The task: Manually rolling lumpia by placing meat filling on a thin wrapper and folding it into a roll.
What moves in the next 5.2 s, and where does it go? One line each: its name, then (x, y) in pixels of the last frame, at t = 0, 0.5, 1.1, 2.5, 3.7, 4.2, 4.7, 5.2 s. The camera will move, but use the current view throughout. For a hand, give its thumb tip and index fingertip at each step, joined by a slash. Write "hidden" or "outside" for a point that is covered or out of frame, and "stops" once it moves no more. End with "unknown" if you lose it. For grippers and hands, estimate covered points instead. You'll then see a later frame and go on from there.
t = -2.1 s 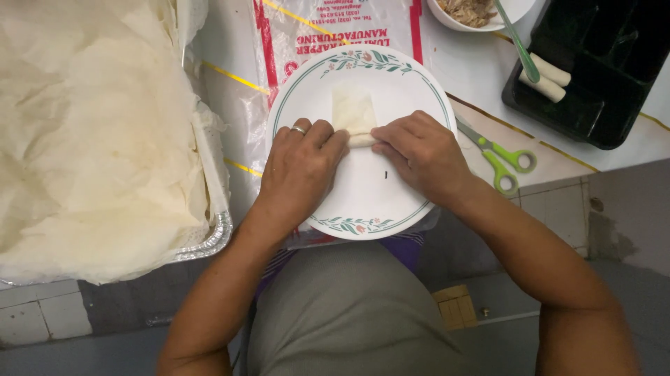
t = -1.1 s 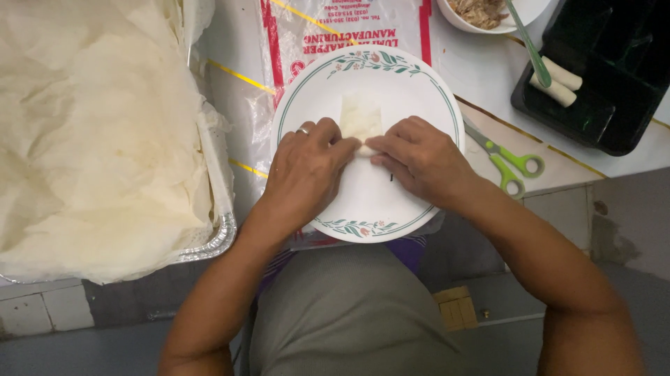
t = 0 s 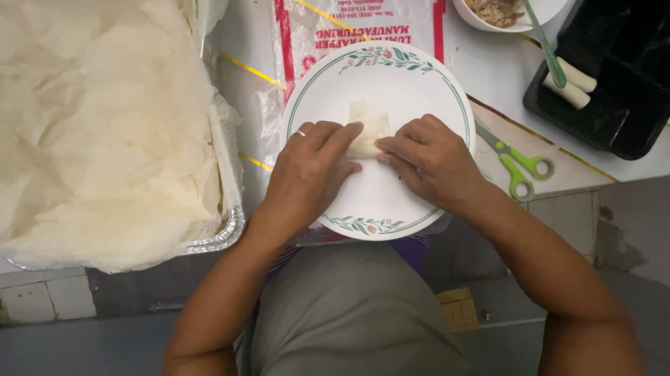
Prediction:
small lumpia roll in a pale wrapper: (366, 143) (370, 142) (373, 139) (376, 134) (376, 120) (372, 112) (371, 104) (378, 136)
left hand: (354, 161)/(358, 131) (360, 155)/(361, 150) (354, 148)/(357, 145) (354, 144)/(360, 138) (360, 124)/(359, 119) (358, 114)/(360, 111) (366, 104)/(363, 98) (364, 141)/(369, 123)
right hand: (383, 151)/(381, 145) (386, 151)/(385, 136) (388, 149)/(389, 135) (383, 147)/(384, 126) (379, 127)/(379, 108) (379, 115)/(378, 102) (374, 106)/(374, 95) (379, 143)/(380, 126)

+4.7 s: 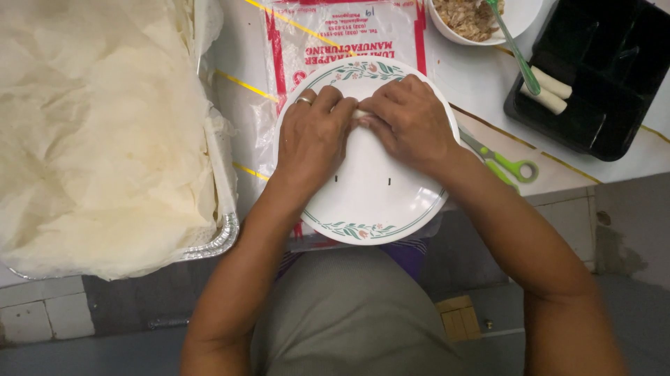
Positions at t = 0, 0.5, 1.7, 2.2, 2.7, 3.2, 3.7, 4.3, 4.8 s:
small lumpia roll in a pale wrapper: (359, 114) (366, 144) (362, 182) (361, 184) (360, 185) (359, 183) (348, 166) (360, 185) (357, 189)
left hand: (354, 115)/(352, 109) (353, 149)/(357, 132) (359, 192)/(363, 169) (364, 189)/(369, 170) (356, 189)/(367, 175) (359, 187)/(370, 175) (346, 162)/(347, 151) (362, 191)/(348, 162) (365, 198)/(359, 176)
right hand: (363, 116)/(363, 106) (368, 150)/(368, 134) (372, 184)/(382, 162) (376, 185)/(377, 174) (373, 186)/(377, 179) (374, 180)/(377, 176) (384, 184)/(380, 163) (372, 203)/(376, 180) (373, 212)/(384, 163)

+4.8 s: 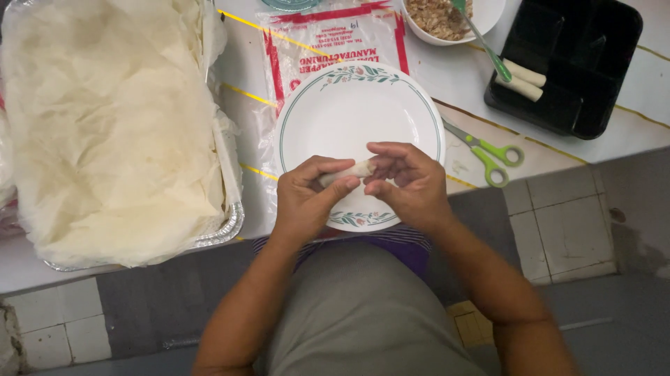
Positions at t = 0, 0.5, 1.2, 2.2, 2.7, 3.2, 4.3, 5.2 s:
small lumpia roll in a pale wrapper: (349, 173) (353, 178) (345, 180) (342, 181) (341, 180) (338, 179) (345, 190) (339, 167)
left hand: (356, 181)/(350, 161) (361, 184)/(355, 163) (355, 188)/(350, 168) (352, 186)/(350, 166) (353, 184)/(350, 168) (349, 188)/(346, 171) (336, 179)/(345, 170) (340, 163)/(338, 145)
right hand: (363, 189)/(370, 146) (369, 186)/(379, 169) (362, 182)/(365, 173) (360, 187)/(367, 169) (360, 185)/(363, 171) (358, 184)/(362, 177) (365, 178)/(363, 171) (360, 161)/(356, 150)

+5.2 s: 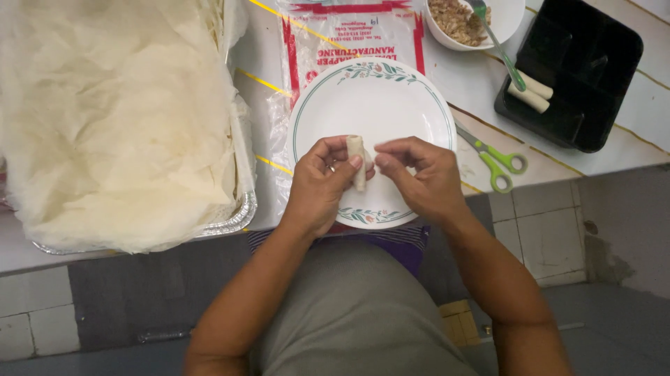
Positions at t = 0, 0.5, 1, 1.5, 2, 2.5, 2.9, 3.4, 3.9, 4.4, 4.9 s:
small lumpia roll in a pale wrapper: (357, 163) (350, 162) (343, 151) (343, 142) (365, 155) (359, 163) (354, 159) (363, 167) (365, 169) (364, 172) (363, 177)
left hand: (360, 158)/(356, 140) (351, 156)/(350, 138) (342, 144)/(342, 130) (340, 139)/(335, 125) (360, 151)/(352, 131) (357, 163)/(351, 140) (353, 157)/(343, 136) (360, 165)/(350, 146) (359, 166)/(349, 142) (371, 178)/(368, 155) (360, 174)/(355, 157)
right hand: (382, 157)/(378, 146) (353, 44)/(355, 26) (316, 7)/outside outside/(398, 4) (368, 135)/(369, 111) (368, 139)/(358, 128) (397, 139)/(373, 121) (396, 170)/(364, 143) (379, 202)/(391, 143) (365, 192)/(374, 179) (360, 201)/(385, 169)

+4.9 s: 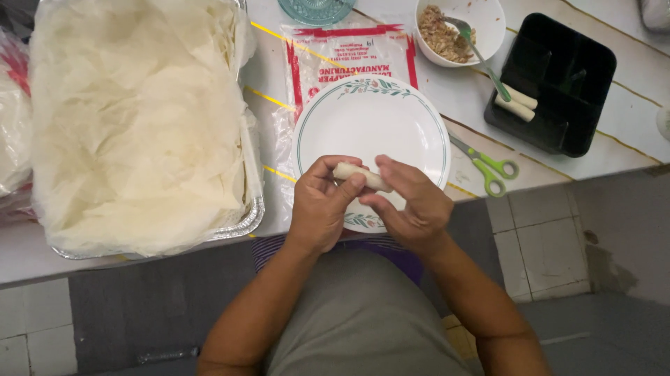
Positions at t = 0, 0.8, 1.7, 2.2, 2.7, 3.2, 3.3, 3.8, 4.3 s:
left hand: (360, 175)/(356, 161) (346, 168)/(347, 159) (355, 177)/(351, 168) (355, 177)/(351, 168) (364, 187)/(353, 162) stops
right hand: (361, 199)/(383, 168) (372, 192)/(388, 177) (374, 176)/(379, 174) (377, 186)/(387, 162) (364, 192)/(365, 171) (370, 180)/(369, 170) (365, 181)/(365, 173) (368, 186)/(375, 171) (359, 190)/(363, 179)

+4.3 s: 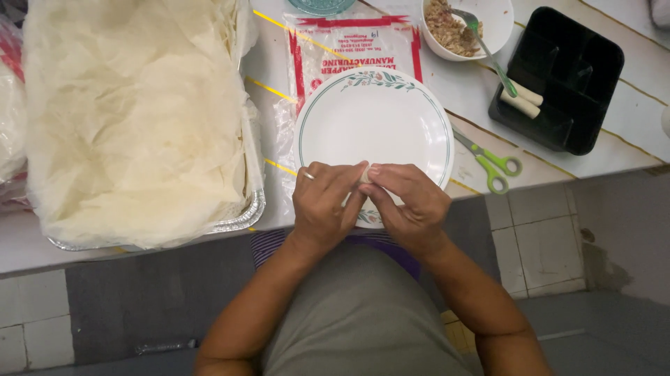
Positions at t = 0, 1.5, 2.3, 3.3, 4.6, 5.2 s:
small lumpia roll in a pale wrapper: (364, 178) (366, 208) (359, 197) (355, 186) (362, 188) (372, 189)
left hand: (371, 180)/(366, 164) (368, 199)/(388, 191) (367, 184)/(381, 190) (356, 178)/(363, 155) (358, 186)/(355, 165) (362, 201)/(359, 173)
right hand: (363, 184)/(369, 174) (372, 191)/(360, 182) (371, 183)/(371, 175) (370, 187)/(382, 164) (360, 205)/(368, 174) (373, 199)/(377, 181)

